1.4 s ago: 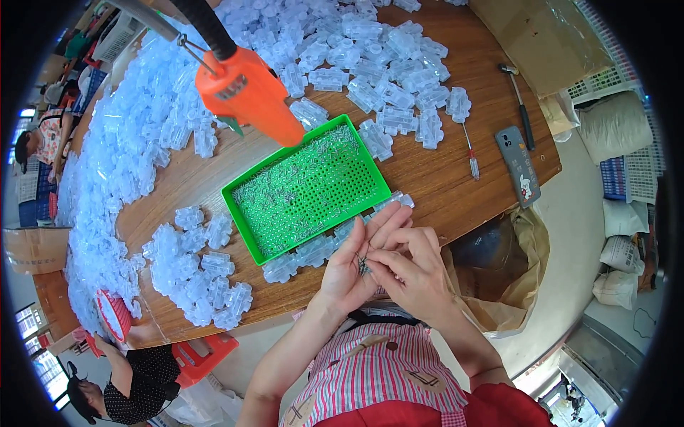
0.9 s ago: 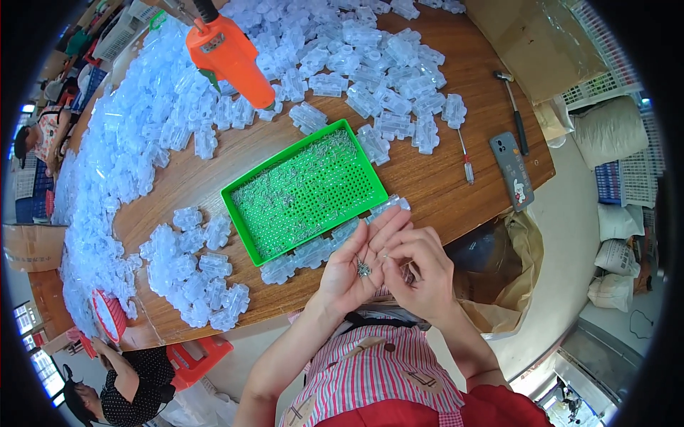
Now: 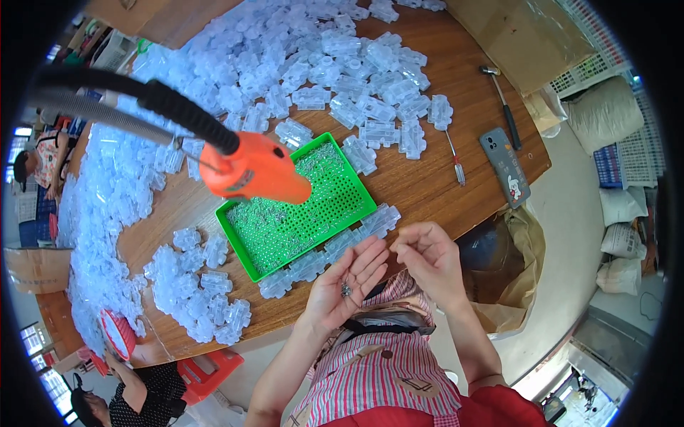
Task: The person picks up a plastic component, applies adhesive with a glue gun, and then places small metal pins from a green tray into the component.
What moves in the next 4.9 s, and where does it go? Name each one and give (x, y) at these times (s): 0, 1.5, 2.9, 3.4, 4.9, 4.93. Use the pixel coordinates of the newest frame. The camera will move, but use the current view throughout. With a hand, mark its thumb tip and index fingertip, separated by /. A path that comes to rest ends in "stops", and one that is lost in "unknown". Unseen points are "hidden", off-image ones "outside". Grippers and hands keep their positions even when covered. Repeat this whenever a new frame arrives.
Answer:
left hand: (346, 250)/(373, 239) (352, 247)/(376, 235) (322, 256)/(337, 265) (334, 231)/(354, 239) (354, 259)/(345, 251) (350, 259)/(343, 252)
right hand: (402, 246)/(402, 237) (393, 234)/(395, 225) (379, 238)/(398, 200) (399, 222)/(404, 205) (402, 209)/(407, 199) (400, 210)/(404, 201)

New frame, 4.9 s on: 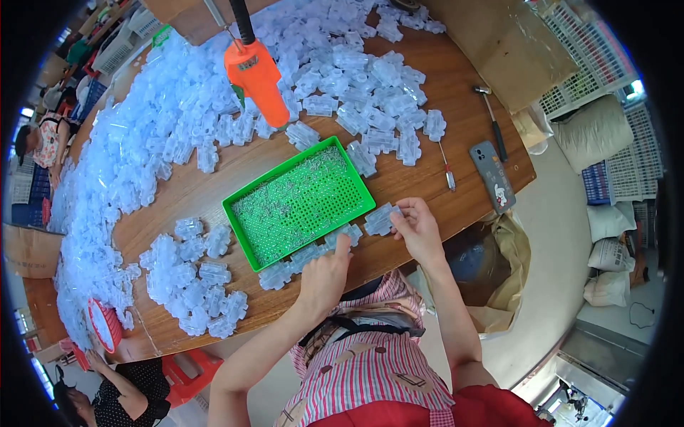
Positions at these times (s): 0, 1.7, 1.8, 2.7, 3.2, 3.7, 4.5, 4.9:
handful of small metal pins: hidden (353, 276) (355, 279) (370, 259) (366, 258) (360, 258) (370, 270) (374, 276)
left hand: (347, 255)/(341, 248) (338, 236)/(361, 228) (340, 241)/(360, 236) (357, 239)/(377, 232) (351, 232)/(381, 225) (345, 230)/(376, 221) (378, 249)/(390, 250) (376, 247)/(389, 253)
right hand: (395, 211)/(399, 203) (404, 228)/(407, 223) (415, 220)/(416, 216) (398, 218)/(400, 205) (396, 237)/(394, 227) (384, 260)/(381, 249) (394, 256)/(393, 248) (392, 258)/(391, 248)

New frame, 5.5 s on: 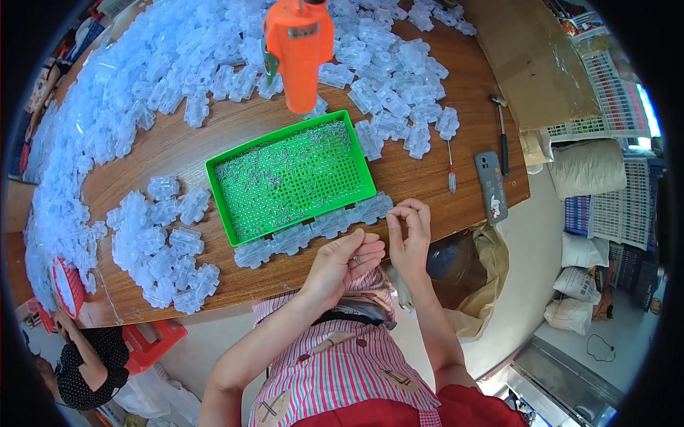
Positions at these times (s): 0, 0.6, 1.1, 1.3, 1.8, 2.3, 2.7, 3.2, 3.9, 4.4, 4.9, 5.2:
handful of small metal pins: (356, 258) (349, 248) (350, 257) (356, 256) hidden hidden hidden hidden hidden (342, 268) hidden hidden
left hand: (357, 229)/(375, 238) (343, 220)/(362, 222) (341, 218)/(379, 226) (343, 221)/(378, 226) (361, 235)/(375, 241) (353, 226)/(364, 239) (353, 235)/(367, 234) (348, 234)/(363, 241) (339, 234)/(356, 241) (338, 237)/(357, 247) (338, 231)/(359, 248) (343, 237)/(359, 258)
right hand: (389, 218)/(393, 213) (386, 217)/(391, 212) (372, 248)/(371, 237) (372, 249)/(370, 239) (380, 245)/(384, 238) (370, 242)/(372, 226) (368, 246)/(370, 237) (386, 222)/(389, 215) (372, 222)/(369, 211) (370, 223)/(366, 213) (360, 249)/(361, 237) (356, 256)/(357, 246)

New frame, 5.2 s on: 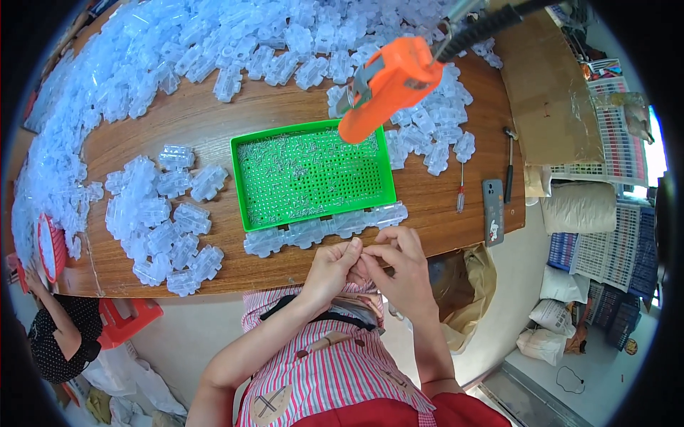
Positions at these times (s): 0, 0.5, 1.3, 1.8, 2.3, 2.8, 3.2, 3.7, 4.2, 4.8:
handful of small metal pins: hidden hidden (345, 264) (344, 263) (337, 266) (331, 268) (333, 266) (331, 266) (322, 270) (314, 272)
left hand: (356, 239)/(368, 261) (352, 234)/(366, 253) (336, 233)/(361, 240) (331, 223)/(374, 230) (341, 238)/(361, 240) (327, 241)/(347, 240) (324, 236)/(351, 237) (323, 229)/(358, 225) (312, 241)/(340, 240) (301, 240)/(331, 239)
right hand: (368, 259)/(371, 249) (373, 245)/(377, 240) (380, 225)/(383, 219) (369, 264)/(371, 253) (367, 258)/(372, 251) (361, 238)/(364, 231) (371, 240)/(378, 234) (352, 269)/(356, 260) (361, 241)/(366, 234) (343, 234)/(344, 226)

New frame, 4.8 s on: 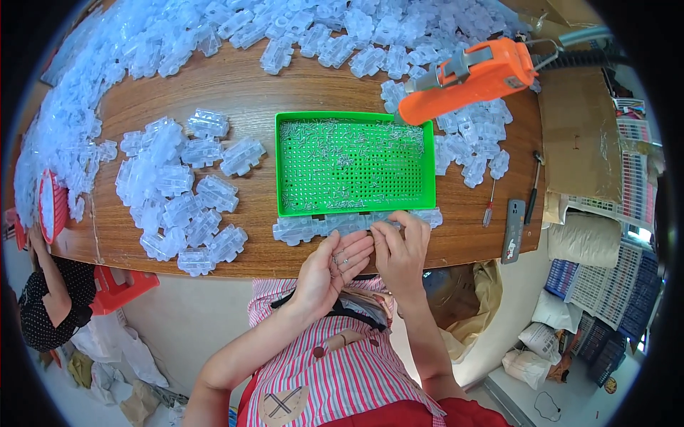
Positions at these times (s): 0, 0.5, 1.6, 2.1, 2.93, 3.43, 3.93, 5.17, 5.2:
left hand: (334, 231)/(362, 234) (328, 221)/(375, 230) (359, 249)/(370, 253) (360, 249)/(370, 251) (338, 232)/(353, 246) (333, 227)/(358, 246) (321, 225)/(370, 231) (355, 241)/(369, 246) (354, 242)/(368, 248)
right hand: (377, 230)/(380, 223) (373, 263)/(377, 253) (375, 262)/(379, 254) (376, 256)/(379, 250) (371, 232)/(373, 224) (381, 239)/(381, 227) (356, 259)/(359, 250) (363, 257)/(369, 252) (362, 258)/(367, 253)

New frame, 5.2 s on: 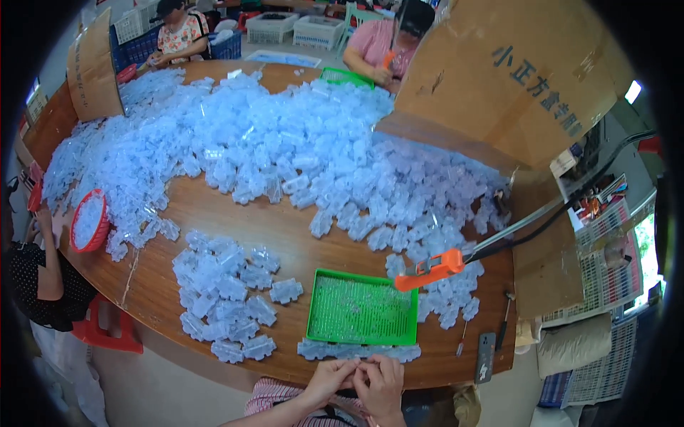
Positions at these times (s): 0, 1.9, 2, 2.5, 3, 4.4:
left hand: (354, 359)/(363, 365) (339, 351)/(351, 362) (340, 351)/(352, 362) (322, 339)/(363, 356) (343, 348)/(362, 357) (312, 344)/(325, 364)
right hand: (358, 370)/(363, 367) (356, 357)/(359, 354) (356, 357)/(359, 354) (353, 378)/(352, 370) (359, 371)/(364, 365) (344, 354)/(346, 348)

